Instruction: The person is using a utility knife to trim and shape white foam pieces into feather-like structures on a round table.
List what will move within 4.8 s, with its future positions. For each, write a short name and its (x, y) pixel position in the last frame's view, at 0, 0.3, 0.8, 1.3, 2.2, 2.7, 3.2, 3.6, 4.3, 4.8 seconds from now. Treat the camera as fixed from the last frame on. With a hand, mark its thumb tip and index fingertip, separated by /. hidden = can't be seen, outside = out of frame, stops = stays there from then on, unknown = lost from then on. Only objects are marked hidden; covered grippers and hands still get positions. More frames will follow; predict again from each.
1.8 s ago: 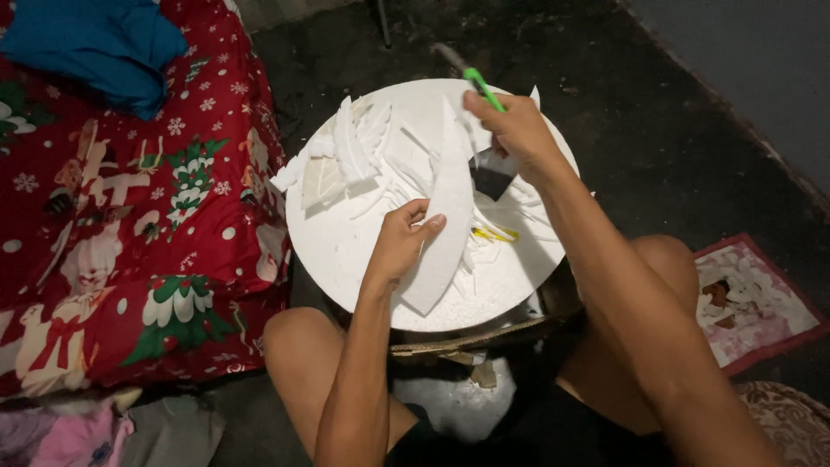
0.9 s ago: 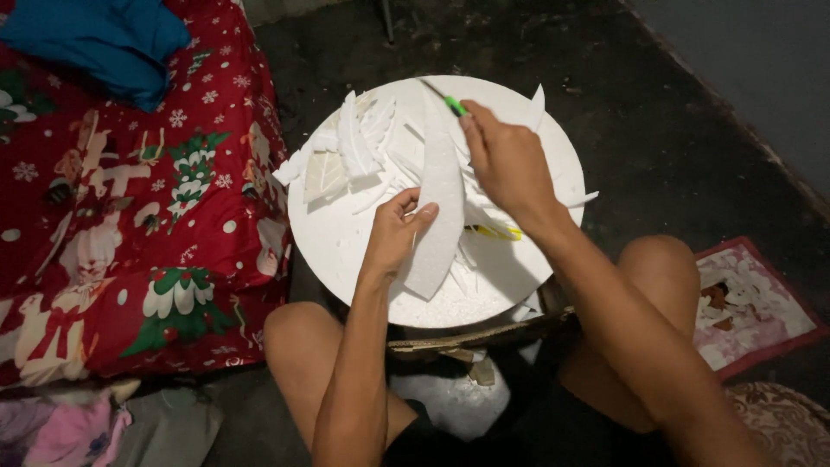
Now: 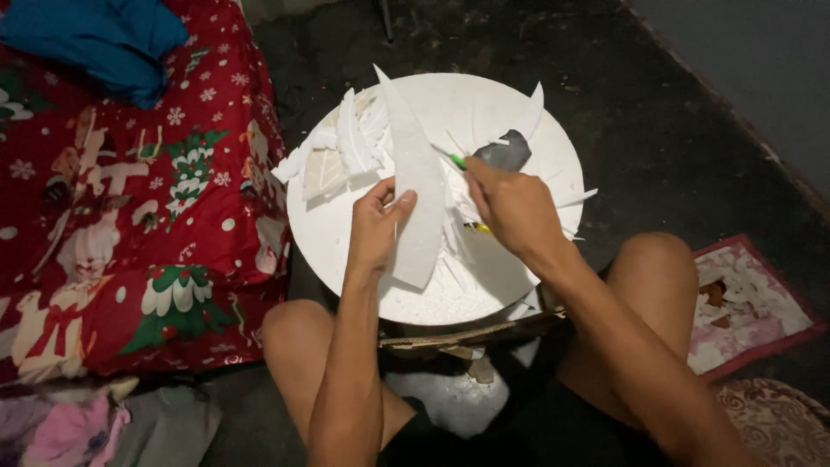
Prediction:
green-handled utility knife: (458, 161) (452, 156) (432, 148) (426, 148) (427, 167) (425, 177) (434, 187) (429, 179) (434, 212) (441, 229)
long curved white foam piece: (418, 179) (416, 179) (411, 175) (409, 175) (402, 170) (396, 170) (386, 163) (379, 147) (362, 149) (359, 149)
left hand: (411, 194)/(411, 181) (410, 191)/(410, 180) (408, 189)/(406, 178) (406, 189)/(403, 178) (399, 186)/(396, 175) (397, 185)/(391, 173) (405, 191)/(387, 181) (403, 184)/(392, 178) (384, 181)/(373, 175) (383, 175)/(370, 168)
right hand: (474, 181)/(468, 167) (459, 178)/(457, 153) (442, 171)/(438, 145) (439, 171)/(434, 147) (437, 187)/(436, 165) (436, 198)/(435, 176) (444, 210)/(442, 186) (438, 200)/(437, 180) (446, 235)/(445, 215) (447, 253)/(448, 232)

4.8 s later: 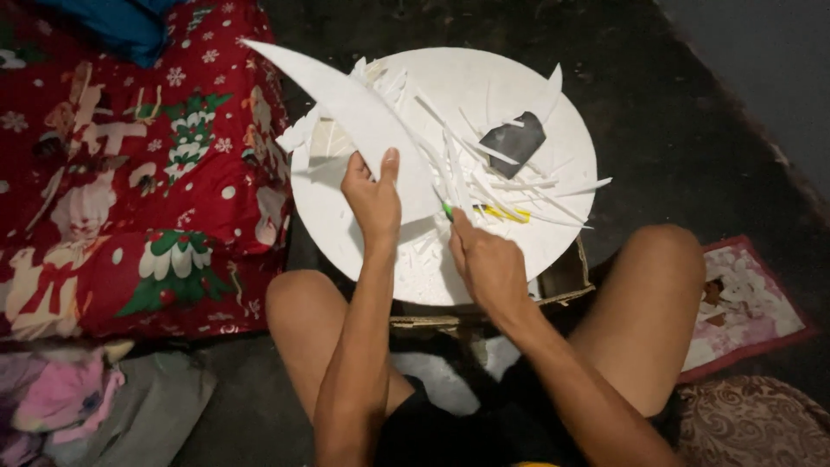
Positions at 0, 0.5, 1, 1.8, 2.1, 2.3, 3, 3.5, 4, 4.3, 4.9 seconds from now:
green-handled utility knife: (449, 210) (455, 225) (501, 219) (533, 148) (570, 132) (545, 155) (521, 158) (481, 145) (434, 97) (422, 106) (419, 106)
long curved white foam piece: (368, 122) (365, 122) (367, 128) (468, 149) (511, 134) (497, 119) (393, 157) (397, 153) (393, 147) stops
left hand: (392, 151)/(379, 143) (386, 154)/(376, 148) (386, 152)/(377, 142) (446, 192)/(438, 167) (390, 159)/(368, 162) (468, 185)/(437, 172) (388, 154)/(379, 146) (401, 162)/(392, 154) (402, 163)/(392, 144) (398, 163)/(392, 146) (390, 156)/(392, 158)
right hand: (454, 235)/(455, 214) (467, 248)/(464, 222) (505, 236)/(506, 225) (510, 169)/(519, 168) (545, 128)/(556, 139) (522, 139)/(528, 156) (503, 177)/(501, 175) (483, 168)/(477, 152) (436, 122)/(432, 98) (426, 131)/(423, 108) (424, 139)/(419, 108)

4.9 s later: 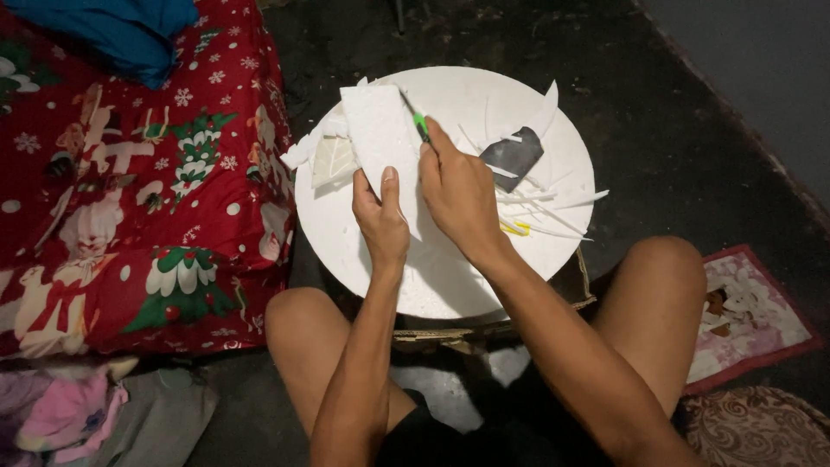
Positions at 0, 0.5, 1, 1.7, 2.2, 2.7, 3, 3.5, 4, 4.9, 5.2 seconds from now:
green-handled utility knife: (420, 122) (411, 113) (410, 111) (411, 150) (421, 178) (432, 195) (431, 171) (431, 186) (439, 213) (447, 195) (446, 212)
long curved white foam piece: (393, 158) (391, 157) (389, 157) (386, 156) (393, 159) (399, 159) (395, 152) (397, 148) (395, 147) (411, 120) (407, 117)
left hand: (393, 170)/(394, 172) (391, 172)/(388, 167) (394, 173)/(391, 169) (388, 170)/(385, 164) (391, 171)/(387, 164) (396, 169)/(395, 164) (414, 181)/(412, 184) (402, 179)/(408, 192) (399, 177)/(406, 192) (422, 182)/(420, 198) (416, 180)/(414, 190)
right hand: (425, 153)/(420, 124) (419, 144)/(419, 107) (418, 142)/(419, 108) (419, 182)/(420, 149) (430, 209)/(427, 175) (442, 226)/(436, 193) (441, 203)/(436, 168) (445, 219)/(438, 186) (451, 241)/(445, 212) (458, 225)/(452, 196) (459, 242)/(452, 212)

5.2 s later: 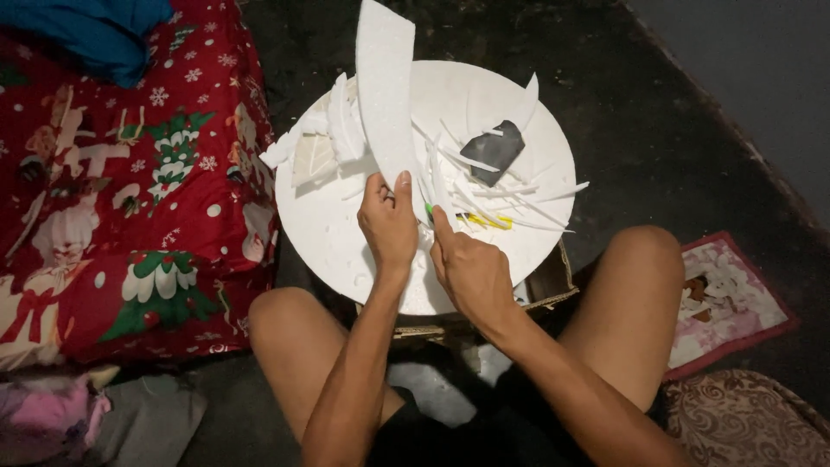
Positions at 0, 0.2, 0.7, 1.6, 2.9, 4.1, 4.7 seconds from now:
green-handled utility knife: (428, 209) (431, 217) (439, 240) (566, 118) (568, 192) (391, 124) (390, 120)
long curved white foam piece: (388, 114) (385, 114) (380, 111) (477, 169) (481, 162) (413, 211) (416, 212)
left hand: (398, 178)/(397, 187) (396, 175)/(396, 182) (390, 170)/(390, 174) (433, 201)/(430, 181) (451, 204)/(436, 186) (393, 174)/(388, 156) (400, 174)/(394, 153)
right hand: (442, 238)/(435, 209) (445, 245)/(438, 216) (453, 268)/(443, 240) (539, 141)/(545, 149) (559, 179)/(551, 187) (401, 145)/(394, 117) (397, 137)/(393, 118)

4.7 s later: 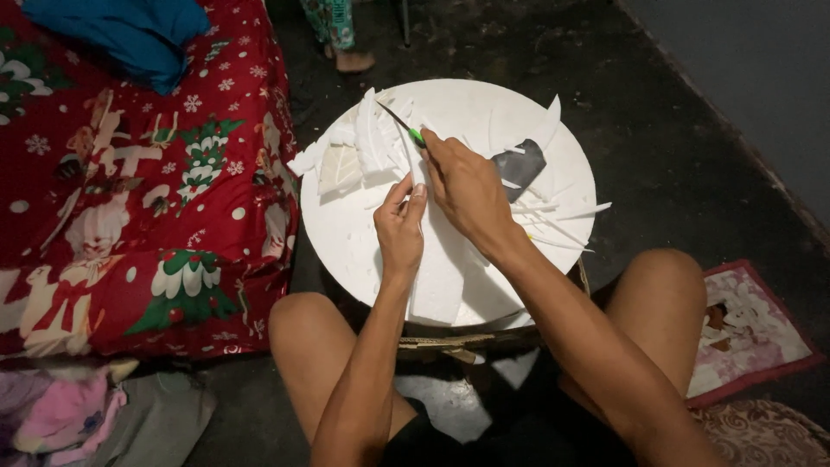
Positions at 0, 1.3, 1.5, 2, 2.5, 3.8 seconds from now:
green-handled utility knife: (416, 136) (424, 170) (429, 181) (440, 197) (430, 178) (448, 210)
long curved white foam piece: (436, 226) (428, 219) (428, 218) (428, 212) (415, 174) (404, 156)
left hand: (422, 188)/(417, 167) (411, 187)/(404, 164) (409, 187)/(404, 165) (406, 188)/(404, 176) (407, 187)/(414, 184) (418, 195)/(419, 201)
right hand: (423, 153)/(420, 134) (434, 191)/(428, 169) (439, 202)/(432, 176) (448, 218)/(440, 193) (439, 199)/(433, 176) (454, 232)/(450, 207)

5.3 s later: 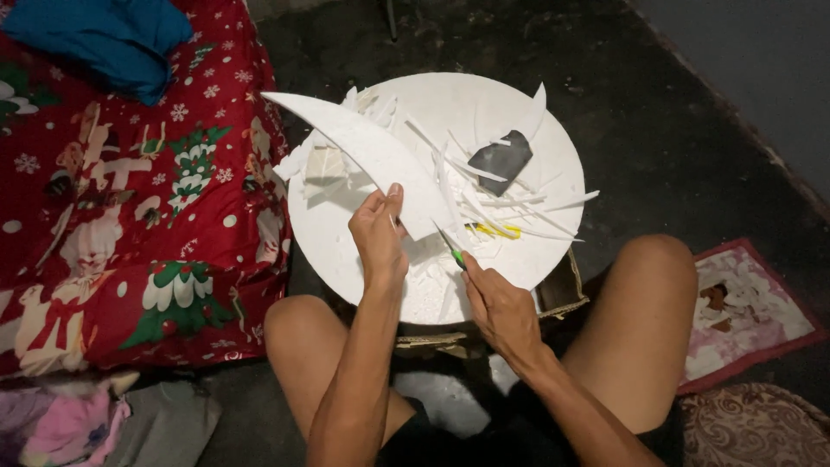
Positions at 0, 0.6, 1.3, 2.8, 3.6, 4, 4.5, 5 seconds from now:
green-handled utility knife: (458, 257) (499, 190) (499, 80) (409, 170) (406, 179) (406, 187) (408, 201) (422, 197)
long curved white foam piece: (376, 152) (365, 185) (436, 166) (402, 202) (400, 207) (402, 210) (398, 207) (407, 194)
left hand: (394, 193)/(397, 195) (400, 195)/(393, 199) (422, 245)/(437, 255) (388, 182)/(376, 172) (382, 180)/(371, 173) (378, 179)/(366, 172) (373, 179)/(361, 171) (369, 176)/(364, 168)
right hand: (468, 277)/(458, 252) (475, 201)/(477, 206) (483, 111)/(499, 115) (417, 190)/(410, 161) (419, 202)/(410, 174) (420, 210)/(409, 182) (424, 222)/(411, 196) (436, 219)/(425, 193)

